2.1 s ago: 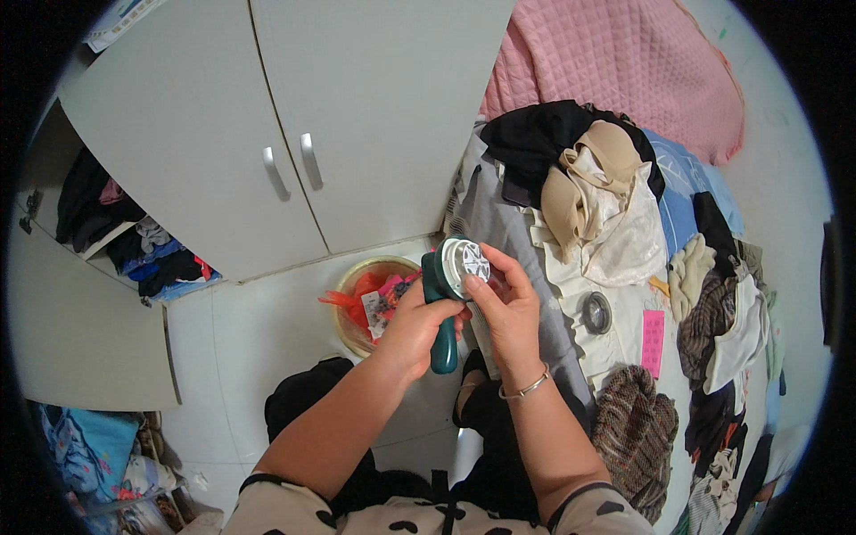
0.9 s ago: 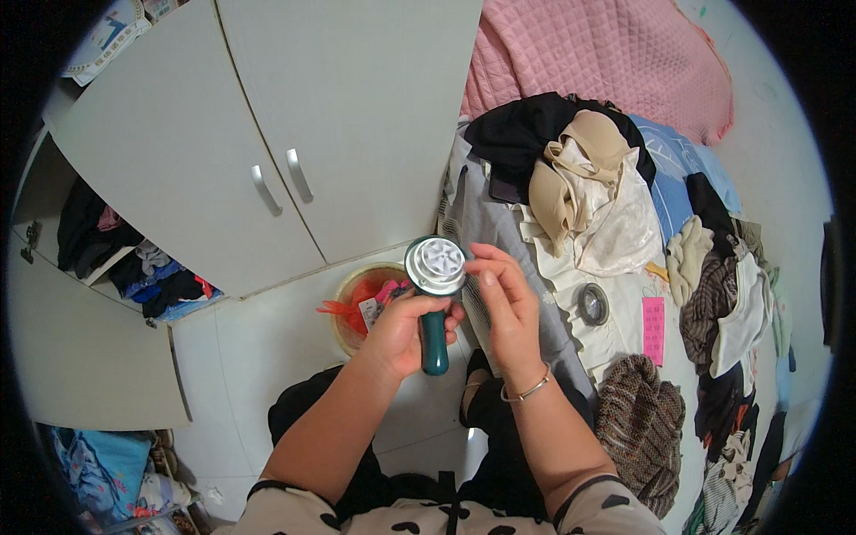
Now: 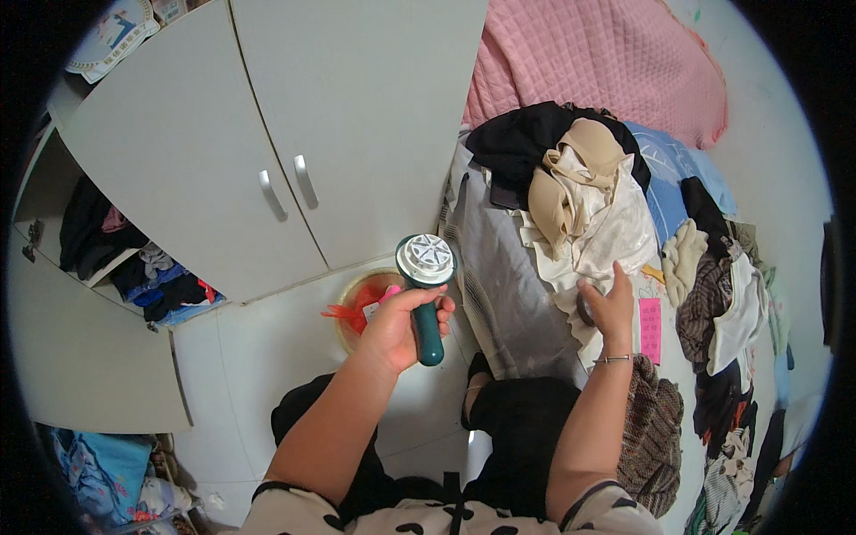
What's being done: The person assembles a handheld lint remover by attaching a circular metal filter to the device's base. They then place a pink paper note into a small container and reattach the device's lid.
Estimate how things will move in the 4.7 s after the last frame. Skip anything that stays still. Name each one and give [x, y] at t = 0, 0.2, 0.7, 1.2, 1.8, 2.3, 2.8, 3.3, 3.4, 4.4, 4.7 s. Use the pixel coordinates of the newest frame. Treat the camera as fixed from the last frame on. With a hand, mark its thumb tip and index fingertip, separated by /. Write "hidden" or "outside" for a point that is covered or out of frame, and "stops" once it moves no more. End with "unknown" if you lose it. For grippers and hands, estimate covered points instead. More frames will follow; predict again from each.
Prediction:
teal handheld lint remover: [424, 292] [419, 290] [422, 293] [435, 300] [427, 298] [381, 287] [356, 280] [353, 280] [356, 279] [402, 295] [418, 305]
round metal mesh cover: [584, 306] [585, 295] [554, 273] [531, 278] [490, 293] [450, 284] [464, 295] [455, 319] [450, 306] [482, 275] [502, 268]
white round blade disc: [428, 254] [421, 252] [429, 253] [448, 266] [426, 261] [369, 255] [343, 246] [342, 247] [343, 245] [417, 264] [439, 276]
left hand: [435, 290]/[448, 288] [432, 287]/[438, 287] [432, 290]/[440, 288] [448, 302]/[453, 294] [446, 301]/[443, 281] [407, 294]/[412, 266] [375, 272]/[381, 261] [371, 272]/[377, 259] [373, 272]/[378, 259] [425, 303]/[421, 284] [440, 314]/[433, 291]
right hand: [581, 283]/[615, 263] [568, 299]/[595, 279] [592, 251]/[554, 246] [540, 255]/[509, 253] [505, 265]/[478, 264] [438, 319]/[460, 253] [498, 275]/[434, 277] [498, 293]/[412, 311] [491, 286]/[417, 297] [499, 272]/[474, 252] [534, 262]/[486, 245]

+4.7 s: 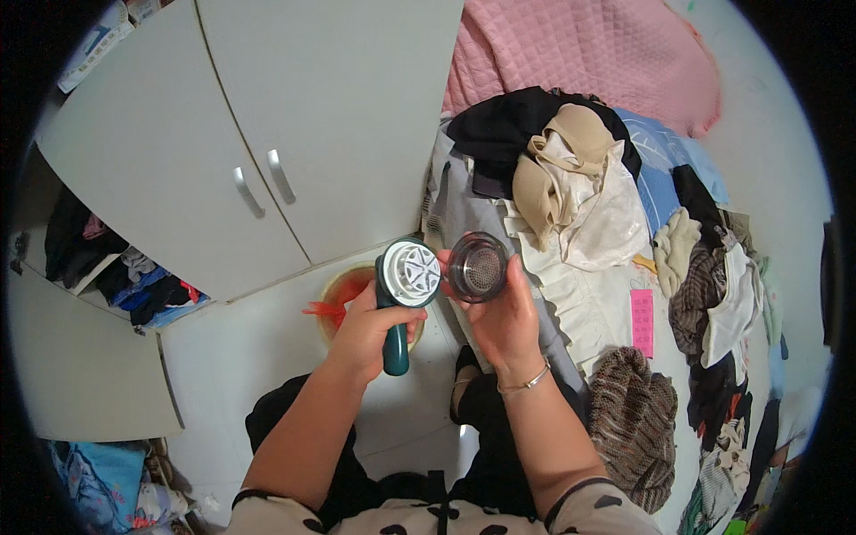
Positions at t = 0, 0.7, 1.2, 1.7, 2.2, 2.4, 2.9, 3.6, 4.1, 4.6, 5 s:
teal handheld lint remover: [397, 302] [399, 305] [404, 306] [403, 306] [404, 304] [400, 307] [393, 294] [431, 287] [436, 284] [435, 283] [424, 280]
round metal mesh cover: [477, 267] [459, 273] [445, 282] [444, 280] [451, 284] [435, 274] [381, 247] [390, 270] [397, 265] [394, 267] [374, 270]
left hand: [419, 311]/[413, 287] [421, 312]/[418, 285] [426, 311]/[425, 288] [423, 312]/[424, 288] [420, 309]/[415, 291] [423, 307]/[422, 293] [399, 287]/[415, 268] [405, 286]/[374, 235] [393, 288]/[363, 227] [403, 288]/[374, 239] [379, 263]/[376, 245]
right hand: [518, 255]/[467, 238] [456, 294]/[467, 237] [433, 311]/[457, 240] [428, 306]/[457, 246] [438, 295]/[468, 247] [435, 306]/[461, 244] [412, 307]/[415, 298] [416, 312]/[434, 293] [423, 306]/[437, 291] [423, 306]/[443, 286] [422, 293]/[420, 291]

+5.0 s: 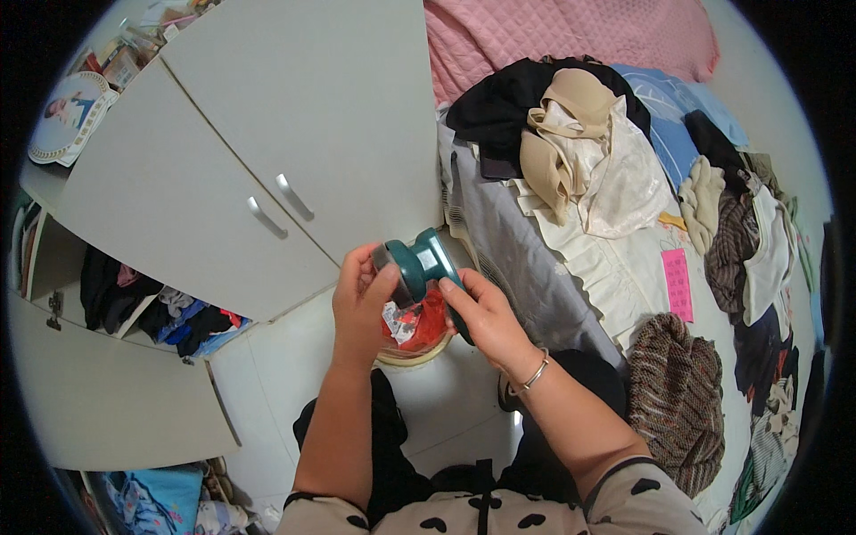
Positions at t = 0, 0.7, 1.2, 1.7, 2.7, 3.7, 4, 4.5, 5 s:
teal handheld lint remover: [440, 274] [448, 278] [456, 278] [482, 266] [485, 261] [486, 260] [483, 261] [469, 259] [500, 252]
round metal mesh cover: [388, 272] [388, 265] [368, 279] [378, 275] [373, 275] [386, 273] [385, 271] [373, 268] [364, 266]
white round blade disc: hidden hidden [402, 258] [435, 244] [438, 240] [445, 238] [440, 238] hidden hidden
left hand: [389, 265]/[387, 248] [401, 284]/[390, 233] [330, 246]/[385, 263] [340, 247]/[390, 264] [336, 246]/[387, 263] [352, 247]/[390, 256] [347, 246]/[390, 255] [334, 247]/[381, 255] [328, 249]/[373, 247]
right hand: [439, 287]/[439, 285] [474, 258]/[444, 287] [483, 256]/[452, 288] [502, 250]/[475, 274] [504, 248]/[479, 270] [503, 250]/[483, 270] [504, 246]/[478, 269] [483, 252]/[467, 275] [523, 233]/[491, 255]

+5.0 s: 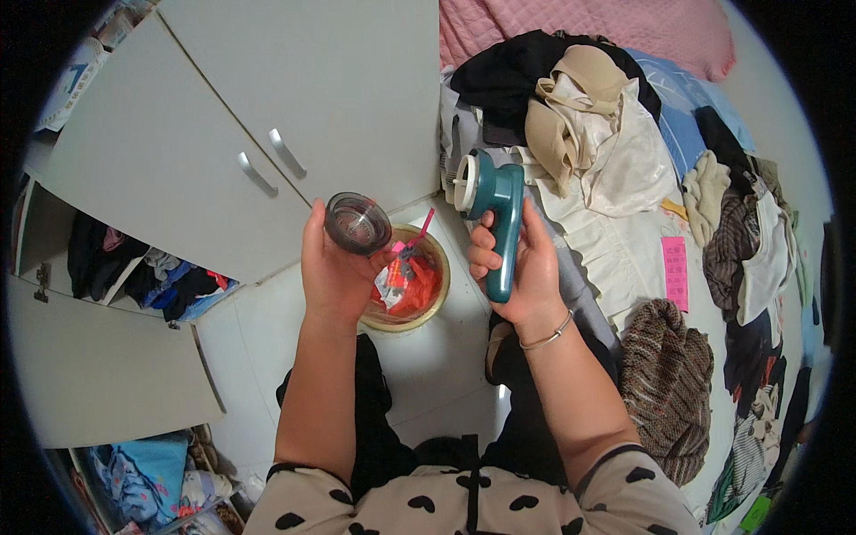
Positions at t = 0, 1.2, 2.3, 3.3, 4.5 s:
teal handheld lint remover: [502, 217] [559, 196] [549, 199] [544, 201] [507, 223]
round metal mesh cover: [357, 223] [517, 196] [502, 200] [500, 204] [490, 229]
white round blade disc: hidden hidden hidden [422, 259] [380, 274]
left hand: [320, 204]/[367, 204] [422, 264]/[426, 258] [417, 264]/[418, 258] [413, 262]/[414, 254] [360, 287]/[361, 273]
right hand: [527, 200]/[492, 219] [539, 192]/[537, 188] [528, 194]/[531, 193] [523, 197]/[523, 189] [500, 222]/[488, 224]

